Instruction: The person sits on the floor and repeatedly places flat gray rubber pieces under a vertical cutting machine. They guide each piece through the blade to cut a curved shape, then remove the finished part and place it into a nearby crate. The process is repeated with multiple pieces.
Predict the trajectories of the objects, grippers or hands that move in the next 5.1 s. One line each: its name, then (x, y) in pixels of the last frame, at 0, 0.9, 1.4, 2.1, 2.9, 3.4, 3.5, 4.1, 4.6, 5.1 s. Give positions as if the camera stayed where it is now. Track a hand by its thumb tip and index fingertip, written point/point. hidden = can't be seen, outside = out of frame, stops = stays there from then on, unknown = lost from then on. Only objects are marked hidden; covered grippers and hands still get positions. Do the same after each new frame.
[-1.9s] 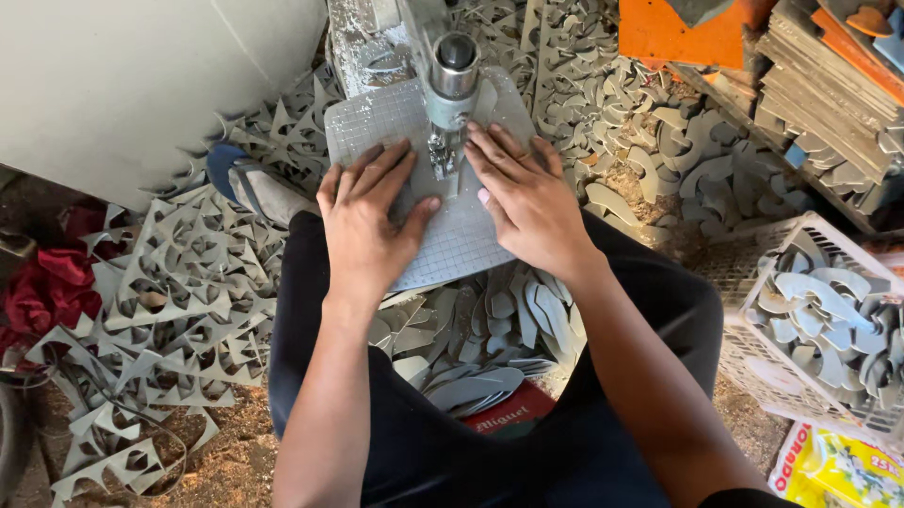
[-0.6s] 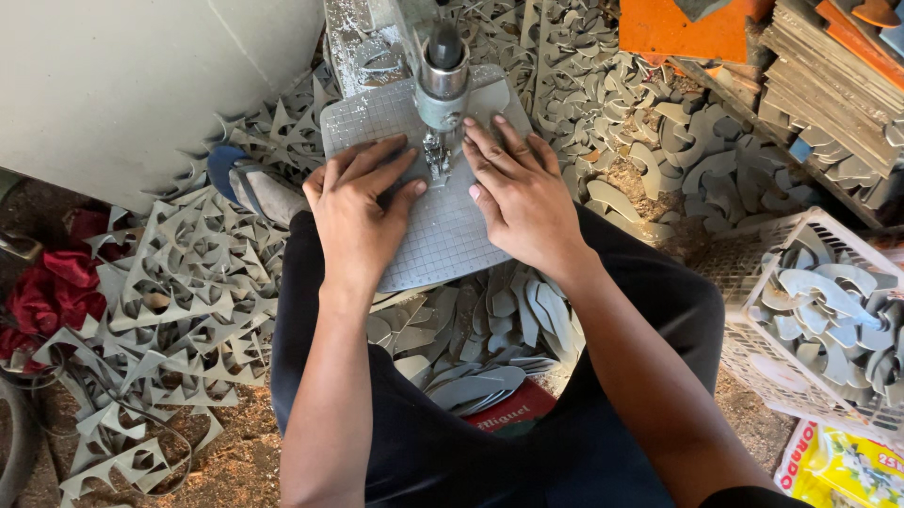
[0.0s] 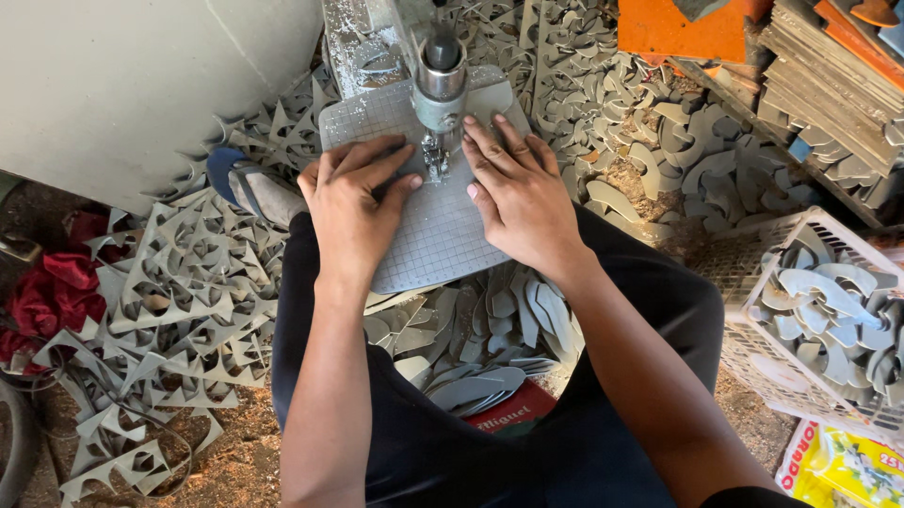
curved gray rubber piece: (473, 107) (471, 91) (416, 82) (416, 227) hidden hidden hidden hidden hidden hidden
curved gray rubber piece: hidden hidden hidden hidden hidden (461, 331) (481, 328) (486, 236) (546, 254) (459, 216)
left hand: (418, 184)/(410, 149) (413, 164)/(407, 134) (386, 169)/(370, 149) (434, 265)/(429, 261) (400, 185)/(401, 176) (401, 187)/(401, 175) (402, 185)/(402, 176) (446, 246)/(421, 206) (477, 263)/(459, 223) (445, 250)/(412, 206)
right hand: (475, 189)/(469, 143) (474, 174)/(472, 126) (498, 161)/(495, 128) (467, 295)/(459, 270) (434, 319)/(411, 277) (465, 328)/(469, 320) (494, 317)/(501, 313) (537, 240)/(540, 217) (521, 262)/(514, 231) (496, 241)/(507, 183)

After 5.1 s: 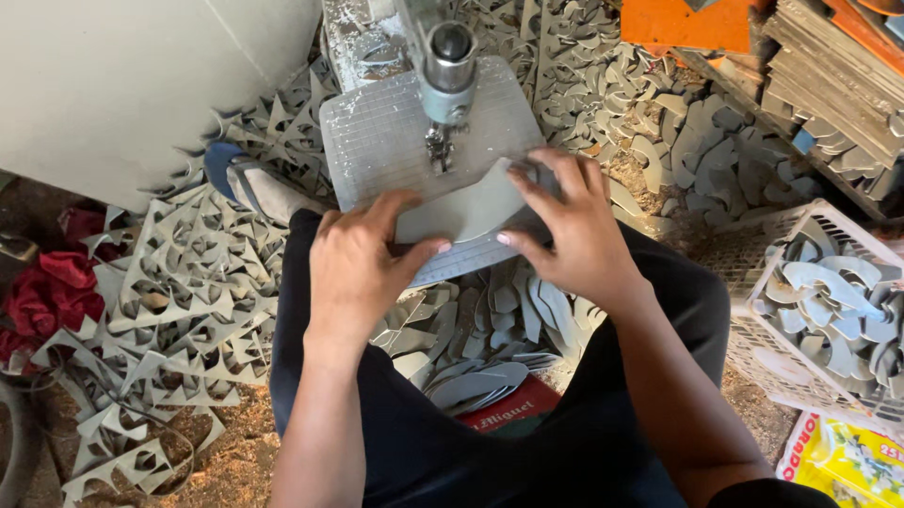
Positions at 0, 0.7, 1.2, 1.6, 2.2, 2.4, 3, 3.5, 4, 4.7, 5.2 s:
curved gray rubber piece: (463, 212) (462, 199) (459, 189) (457, 186) (455, 183) (455, 182) (448, 179) (443, 177) (444, 180) stops
left hand: (449, 246)/(415, 202) (436, 235)/(404, 196) (434, 227)/(403, 190) (432, 221)/(402, 185) (432, 216)/(402, 180) (432, 215)/(402, 178) (421, 203)/(395, 160) (412, 191)/(383, 139) (438, 202)/(377, 147) (447, 202)/(385, 133) (443, 199)/(393, 118)
right hand: (501, 237)/(512, 177) (505, 208)/(514, 159) (503, 197)/(501, 157) (502, 191)/(499, 150) (501, 185)/(497, 147) (502, 183)/(497, 147) (495, 192)/(506, 171) (483, 200)/(509, 184) (472, 206)/(506, 191) (494, 214)/(499, 163) (478, 218)/(505, 180)

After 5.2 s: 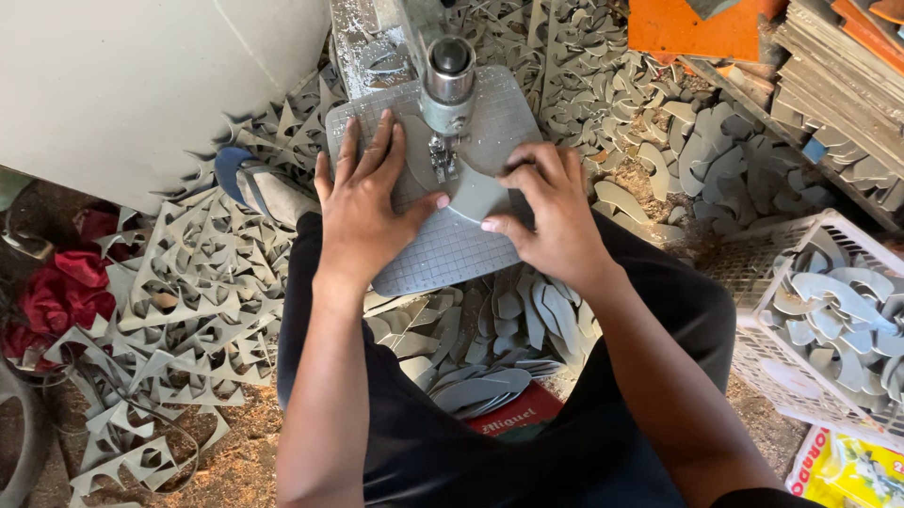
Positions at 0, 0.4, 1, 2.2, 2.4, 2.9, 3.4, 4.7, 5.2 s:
curved gray rubber piece: (455, 185) (452, 184) (452, 189) (453, 182) (452, 179) (448, 174) (467, 161) (477, 135) (477, 125)
left hand: (447, 206)/(398, 126) (436, 204)/(408, 118) (459, 220)/(416, 139) (440, 206)/(411, 136) (436, 202)/(399, 131) (348, 159)/(315, 128) (414, 192)/(406, 168) (433, 204)/(421, 171) (429, 197)/(419, 167)
right hand: (481, 225)/(508, 188) (469, 229)/(504, 193) (456, 236)/(493, 199) (451, 232)/(473, 153) (447, 233)/(476, 147) (436, 227)/(475, 142) (431, 222)/(483, 139) (479, 194)/(469, 150) (478, 188)/(468, 147)

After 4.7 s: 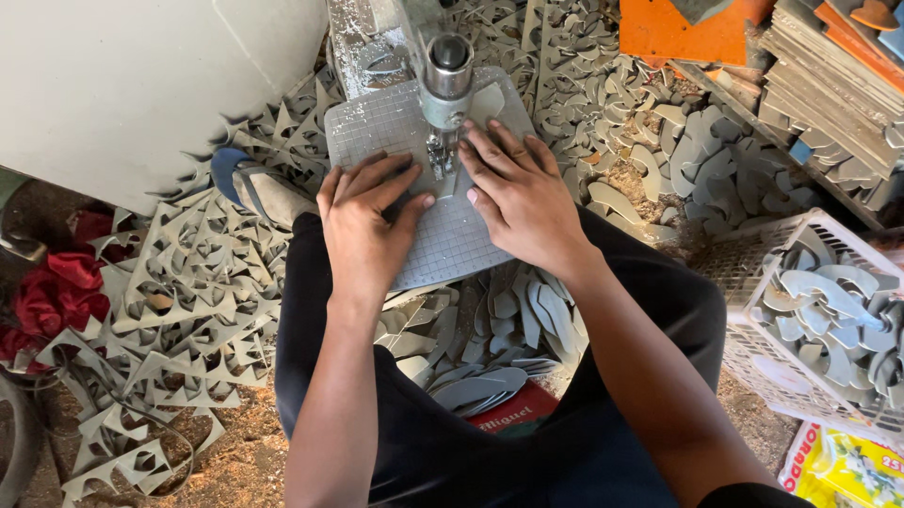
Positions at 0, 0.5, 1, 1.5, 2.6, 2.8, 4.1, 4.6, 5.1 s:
curved gray rubber piece: (473, 134) (474, 125) (474, 115) (474, 110) (409, 76) (402, 77) (697, 165) hidden hidden
left hand: (430, 202)/(418, 169) (426, 195)/(416, 166) (425, 189)/(415, 159) (422, 183)/(412, 154) (389, 145)/(379, 123) (391, 178)/(376, 152) (398, 187)/(398, 177) (404, 187)/(403, 180) (408, 188)/(407, 181)
right hand: (475, 192)/(466, 149) (474, 187)/(464, 146) (472, 185)/(466, 146) (472, 183)/(465, 143) (493, 168)/(484, 126) (549, 69)/(576, 4) (671, 239)/(743, 193) (482, 318)/(488, 292) (487, 320)/(495, 292)

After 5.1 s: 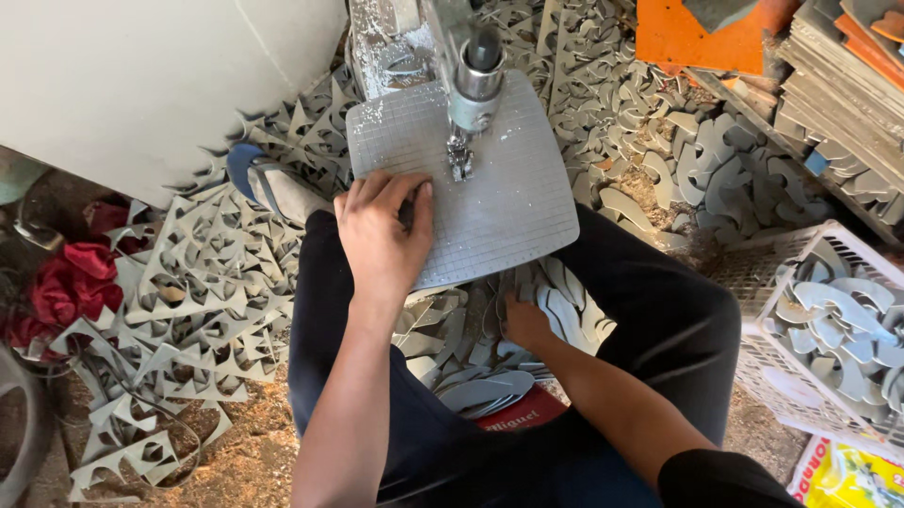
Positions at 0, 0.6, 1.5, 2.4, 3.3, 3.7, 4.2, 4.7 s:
curved gray rubber piece: hidden (517, 325) (580, 253) (477, 212) (479, 206) (477, 205) stops
left hand: (425, 188)/(425, 181) (444, 205)/(438, 194) (477, 247)/(468, 207) (472, 250)/(441, 194) (468, 232)/(438, 183) (467, 228)/(439, 179) (460, 224)/(437, 174) (455, 219)/(437, 168)
right hand: (495, 323)/(504, 295) (578, 324)/(543, 295) (560, 256)/(559, 210) (507, 246)/(518, 199) (501, 237)/(513, 190) (498, 233)/(514, 187) (491, 229)/(513, 185) (485, 226)/(513, 183)

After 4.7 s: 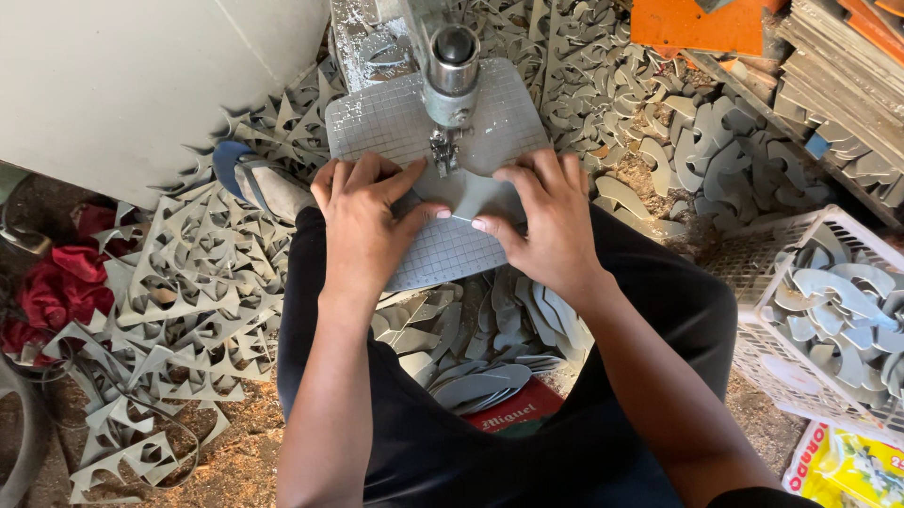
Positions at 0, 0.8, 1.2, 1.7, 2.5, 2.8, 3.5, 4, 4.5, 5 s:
left hand: (443, 215)/(423, 164) (435, 207)/(420, 147) (431, 204)/(414, 138) (442, 196)/(413, 154) (421, 197)/(417, 167) (419, 201)/(419, 169) (417, 190)/(420, 158) (418, 180)/(420, 146) (415, 171)/(425, 138) (418, 159)/(427, 129)
right hand: (475, 222)/(502, 177) (465, 217)/(498, 175) (455, 214)/(493, 175) (454, 210)/(488, 176) (452, 216)/(492, 170) (502, 229)/(528, 207) (492, 226)/(520, 206) (479, 230)/(508, 219) (469, 228)/(499, 221) (458, 225)/(489, 223)

